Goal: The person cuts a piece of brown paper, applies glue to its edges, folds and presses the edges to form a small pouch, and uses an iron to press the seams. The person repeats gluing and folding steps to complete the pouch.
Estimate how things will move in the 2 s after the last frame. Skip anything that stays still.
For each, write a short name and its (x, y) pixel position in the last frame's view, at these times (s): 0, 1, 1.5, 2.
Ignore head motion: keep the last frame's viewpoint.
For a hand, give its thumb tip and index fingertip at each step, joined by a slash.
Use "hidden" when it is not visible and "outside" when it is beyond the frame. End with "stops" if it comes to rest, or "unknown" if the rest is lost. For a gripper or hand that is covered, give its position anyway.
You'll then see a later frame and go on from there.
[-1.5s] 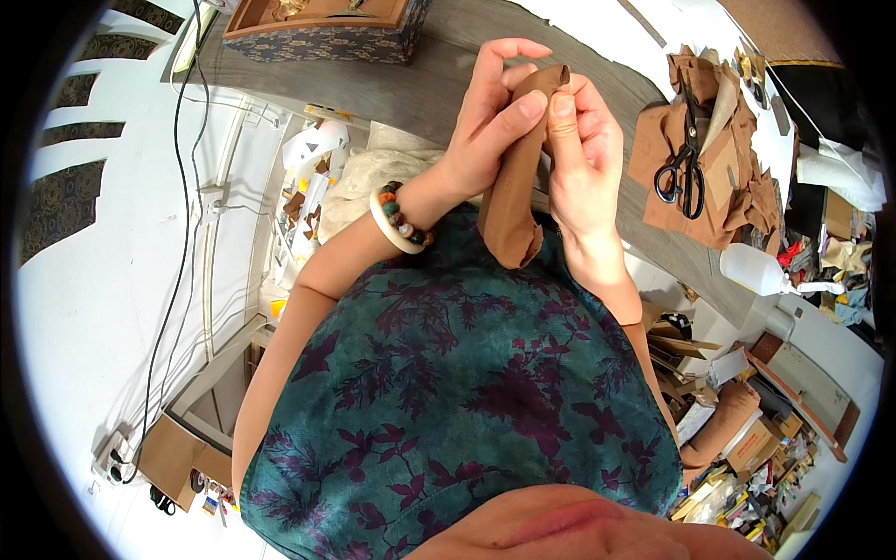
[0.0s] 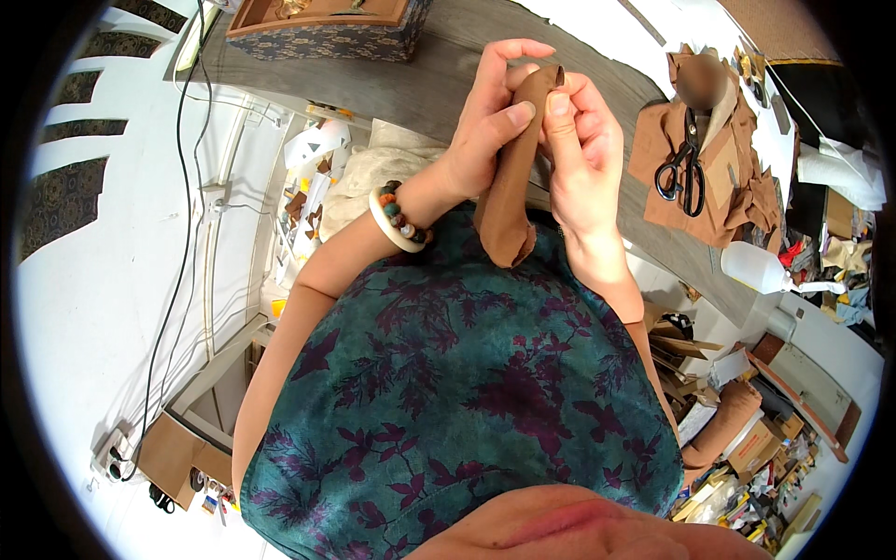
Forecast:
folded brown paper pouch: (514, 167) (513, 166) (504, 157) (492, 152)
left hand: (530, 102)/(547, 47) (510, 98)/(523, 44) (491, 99)/(509, 41) (474, 122)/(494, 41)
right hand: (554, 89)/(540, 92) (542, 124)/(523, 124) (533, 118)/(513, 122) (515, 136)/(501, 135)

